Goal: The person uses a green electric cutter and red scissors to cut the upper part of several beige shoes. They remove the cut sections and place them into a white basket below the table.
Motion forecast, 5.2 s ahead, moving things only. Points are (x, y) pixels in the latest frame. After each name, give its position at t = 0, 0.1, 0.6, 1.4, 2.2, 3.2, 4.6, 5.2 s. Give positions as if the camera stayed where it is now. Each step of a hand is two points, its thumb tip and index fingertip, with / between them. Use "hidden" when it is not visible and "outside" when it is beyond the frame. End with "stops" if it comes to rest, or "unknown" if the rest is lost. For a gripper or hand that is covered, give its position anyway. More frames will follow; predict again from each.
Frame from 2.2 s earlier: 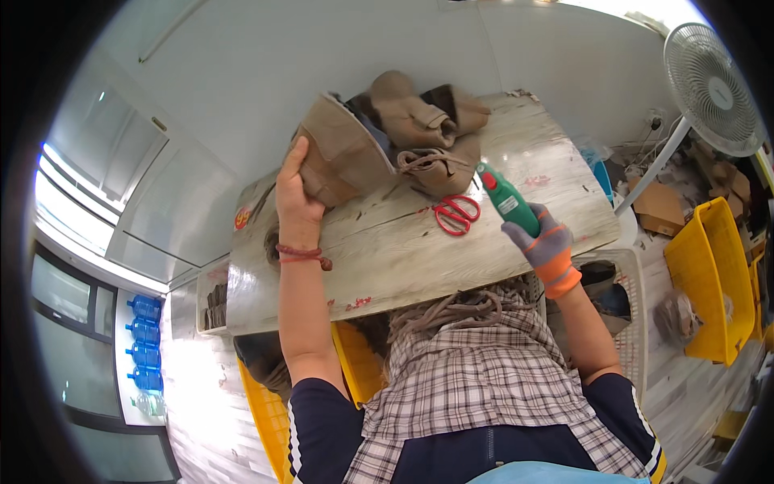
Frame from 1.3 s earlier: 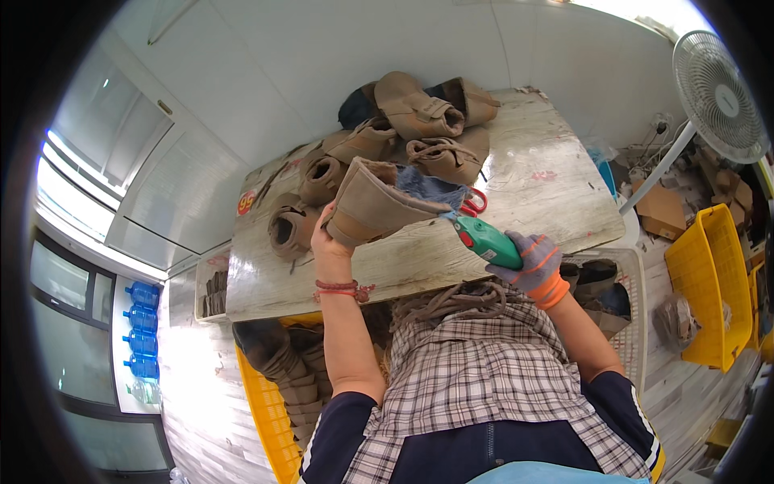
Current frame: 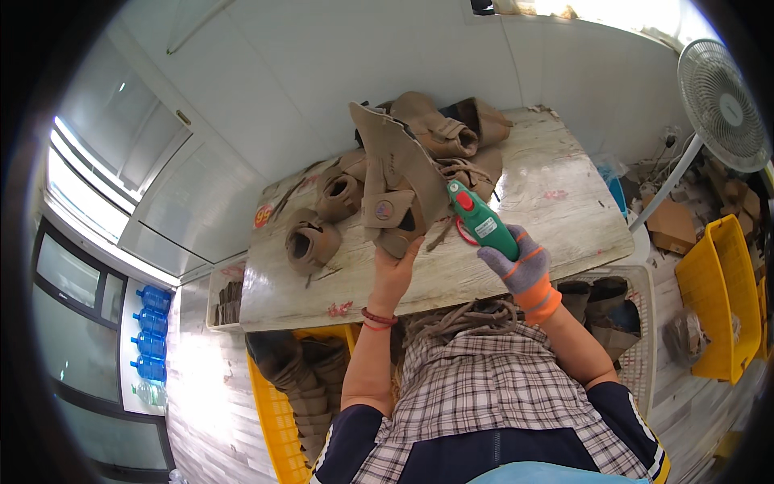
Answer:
green electric cutter: (481, 220) (487, 214) (536, 194) (540, 203) (540, 203) (551, 190) (505, 268) (495, 263)
beige shoe upper: (397, 181) (407, 183) (384, 113) (361, 132) stops
beige shoe upper: hidden hidden hidden hidden (567, 417) (421, 229) (427, 242) (418, 220)
beige trimmed strip: (438, 236) (438, 236) (438, 236) (453, 242) hidden hidden hidden hidden
left hand: (419, 240)/(414, 221) (429, 252)/(423, 227) (387, 152)/(375, 139) (427, 258)/(429, 245) (394, 332)/(397, 324) (384, 253)/(399, 230) (378, 246)/(391, 232) (405, 259)/(396, 234)
right hand: (479, 254)/(497, 232) (482, 248)/(500, 230) (529, 213)/(549, 208) (634, 330)/(638, 330) (540, 409)/(548, 420) (552, 204)/(559, 204) (515, 296)/(528, 262) (500, 293)/(509, 268)

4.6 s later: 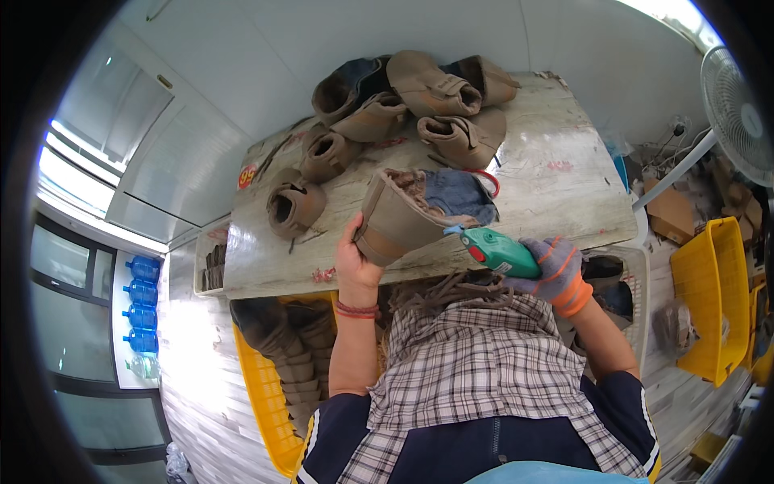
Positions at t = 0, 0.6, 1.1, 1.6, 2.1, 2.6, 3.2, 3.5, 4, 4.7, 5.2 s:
green electric cutter: (498, 252) (488, 246) (488, 228) (497, 206) (526, 170) (542, 170) (538, 186) (538, 186) (538, 186) (538, 186) (548, 171)
beige shoe upper: (411, 214) (399, 190) (407, 184) (416, 180) (419, 183) (353, 81) (341, 81) stops
beige shoe upper: (617, 318) (617, 318) (617, 318) (617, 318) (617, 318) (617, 318) (613, 320) (603, 354) (579, 243) (475, 234) (388, 222)
left hand: (355, 216)/(372, 201) (383, 235)/(375, 205) (417, 241)/(418, 232) (431, 258)/(445, 237) (412, 256)/(424, 232) (344, 99)/(350, 79) (324, 155)/(325, 132) (430, 261)/(448, 252) (533, 271)/(539, 260) (454, 256)/(456, 249) (325, 217)/(353, 203)
right hand: (507, 283)/(526, 247) (491, 279)/(503, 250) (487, 263)/(501, 239) (495, 237)/(504, 230) (520, 188)/(528, 196) (529, 198)/(541, 189) (598, 340)/(615, 324) (576, 353)/(585, 352) (542, 299)/(555, 259) (470, 211)/(483, 209) (540, 183)/(547, 184)

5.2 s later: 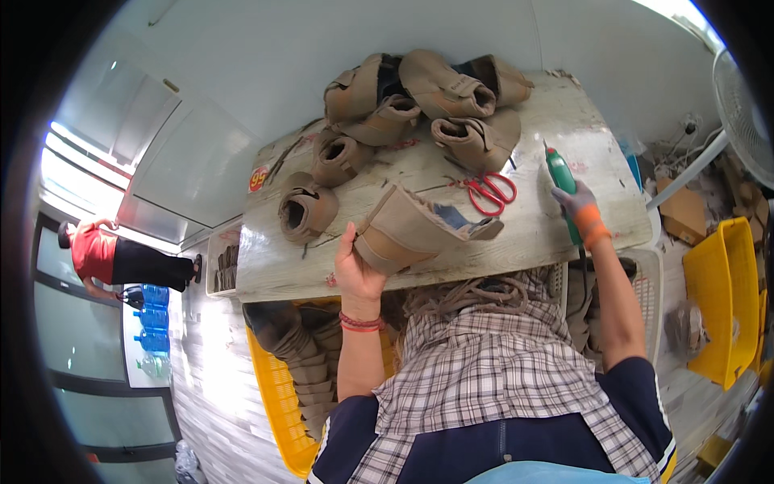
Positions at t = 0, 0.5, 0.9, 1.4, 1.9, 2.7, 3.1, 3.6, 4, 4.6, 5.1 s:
green electric cutter: (561, 177) (516, 245) (501, 258) (494, 243) (498, 229) (513, 204) (540, 184) (557, 204) stops
beige shoe upper: (411, 230) (404, 234) (406, 225) (407, 197) (394, 186) (441, 208) (404, 118) (413, 73) (420, 66) (409, 54) (409, 54)
beige shoe upper: hidden hidden hidden hidden hidden hidden hidden hidden (570, 300) (574, 307) (654, 317)
beige shoe upper: hidden hidden hidden hidden hidden hidden hidden hidden (577, 282) (583, 289) (676, 309)
left hand: (347, 225)/(374, 212) (352, 227)/(371, 217) (356, 227)/(374, 214) (405, 251)/(385, 215) (429, 251)/(431, 233) (452, 284)/(471, 267) (408, 181)/(404, 158) (371, 88)/(393, 53) (364, 82)/(386, 41) (415, 147)/(445, 112) (550, 293)/(571, 286)
right hand: (554, 189)/(561, 190) (530, 279)/(541, 232) (513, 295)/(522, 249) (502, 279)/(510, 242) (504, 267)/(515, 232) (519, 232)/(519, 225) (532, 204)/(554, 198) (568, 250)/(576, 235) (572, 311)/(592, 291) (566, 339)/(567, 337) (652, 335)/(657, 322)

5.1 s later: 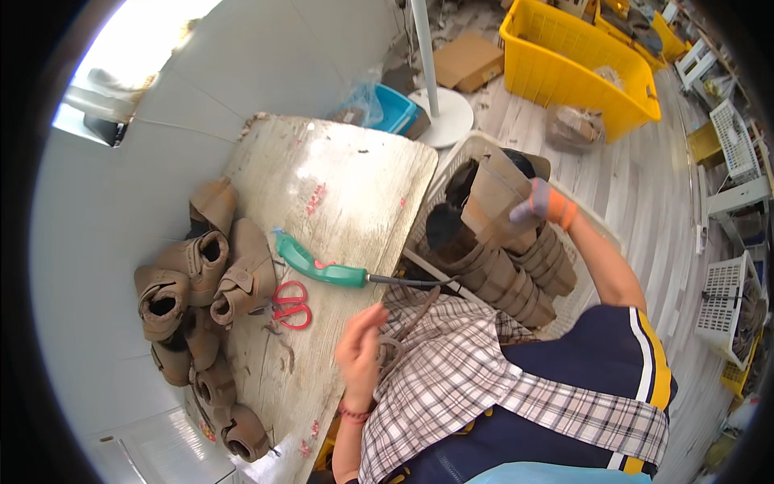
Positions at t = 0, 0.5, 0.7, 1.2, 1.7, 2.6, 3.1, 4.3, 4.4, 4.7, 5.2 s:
green electric cutter: (318, 265) (318, 265) (318, 265) (318, 265) (318, 265) (318, 265) (318, 265) (318, 265) (318, 265) (318, 265) (283, 242)
beige shoe upper: (498, 203) (316, 271) (249, 341) (240, 357) (260, 380) stops
beige shoe upper: (510, 172) (320, 217) (240, 311) (240, 327) (253, 366) stops
stack of beige shoe uppers: (490, 272) (490, 272) (490, 272) (467, 261) (466, 264) (525, 204) (393, 162) (276, 200) stops
beige shoe upper: hidden hidden hidden hidden hidden hidden hidden (477, 254) (483, 249) (399, 234) (245, 393)
left hand: (374, 330)/(381, 308) (296, 341)/(279, 311) (266, 395)/(253, 371) (266, 414)/(262, 407) (290, 398)/(289, 387) (371, 314)/(375, 304) (306, 343)/(293, 344) (259, 430)/(257, 426) (260, 430)/(259, 426) (411, 345)/(386, 312) (267, 451)/(250, 431)
right hand: (512, 220)/(508, 200) (428, 192)/(418, 172) (479, 238)/(484, 224) (507, 283)/(534, 285) (522, 313)/(522, 312) (558, 230)/(550, 226) (445, 160)/(431, 160) (489, 234)/(494, 227) (494, 225)/(498, 218) (440, 268)/(431, 244) (313, 257)/(298, 241)

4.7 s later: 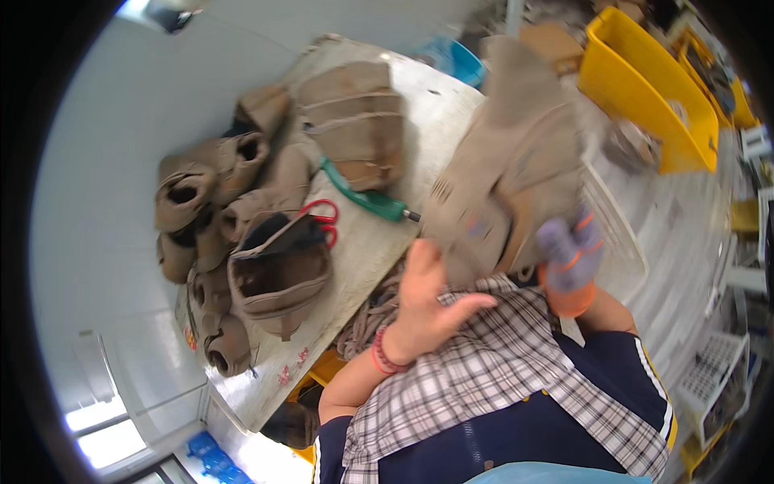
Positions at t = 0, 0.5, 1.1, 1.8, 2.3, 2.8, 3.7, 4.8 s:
green electric cutter: (363, 196) (354, 160) (380, 203) (374, 225) (380, 232) (357, 247) (319, 230) (418, 179)
beige shoe upper: (508, 175) (259, 312) (237, 312) (257, 276) (263, 264) (234, 269) (204, 255) (230, 368)
left hand: (477, 303)/(462, 258) (265, 380)/(252, 353) (212, 366)/(203, 348) (222, 326)/(215, 305) (223, 308)/(218, 290) (204, 319)/(198, 289) (290, 286)/(271, 269) (297, 334)/(296, 333)
right hand: (542, 225)/(538, 197) (380, 186)/(369, 166) (409, 233)/(404, 201) (406, 247)/(388, 198) (411, 256)/(395, 203) (390, 277)/(375, 223) (348, 272)/(348, 224) (434, 206)/(440, 191)

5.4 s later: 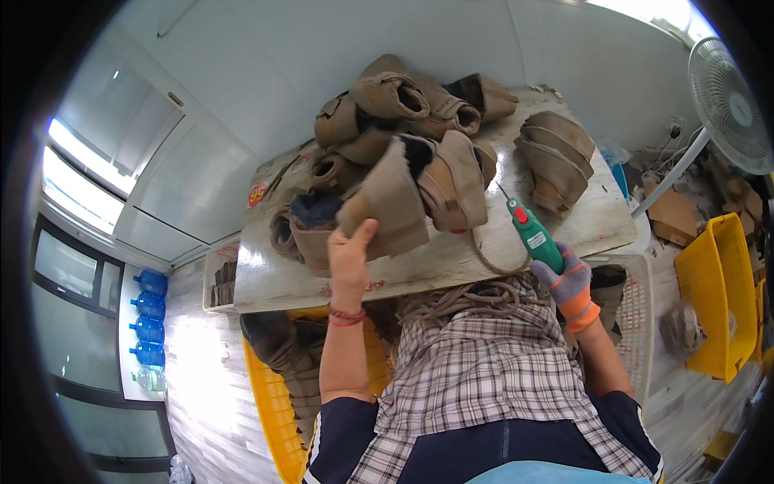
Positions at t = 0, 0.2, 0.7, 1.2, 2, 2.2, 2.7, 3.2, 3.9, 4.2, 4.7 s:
green electric cutter: (535, 236) (510, 237) (513, 232) (540, 239) (509, 223) (504, 216) (513, 193) (571, 195) (548, 255) (535, 269) (528, 274)
beige shoe upper: (385, 206) (310, 196) (368, 185) (420, 177) (414, 150) (412, 151) (416, 147) (349, 159) (369, 184) stops
beige shoe upper: (453, 181) (419, 249) (419, 249) (419, 249) (419, 249) (419, 249) (419, 249) (419, 249) (426, 237) (434, 236) (443, 234)
left hand: (363, 217)/(363, 201) (259, 223)/(272, 202) (289, 190)/(302, 176) (351, 163)/(367, 153) (381, 187)/(386, 153) (409, 204)/(407, 175) (424, 235)/(436, 214) (331, 213)/(316, 202) (356, 247)/(366, 238) (352, 242)/(363, 230) (363, 235)/(378, 224)
right hand: (532, 266)/(547, 245) (510, 272)/(526, 237) (517, 264)/(543, 221) (541, 267)/(571, 227) (506, 265)/(523, 224) (500, 257)/(519, 216) (512, 232)/(521, 211) (566, 228)/(571, 218) (545, 284)/(566, 253) (540, 297)/(559, 262) (534, 300)/(553, 263)

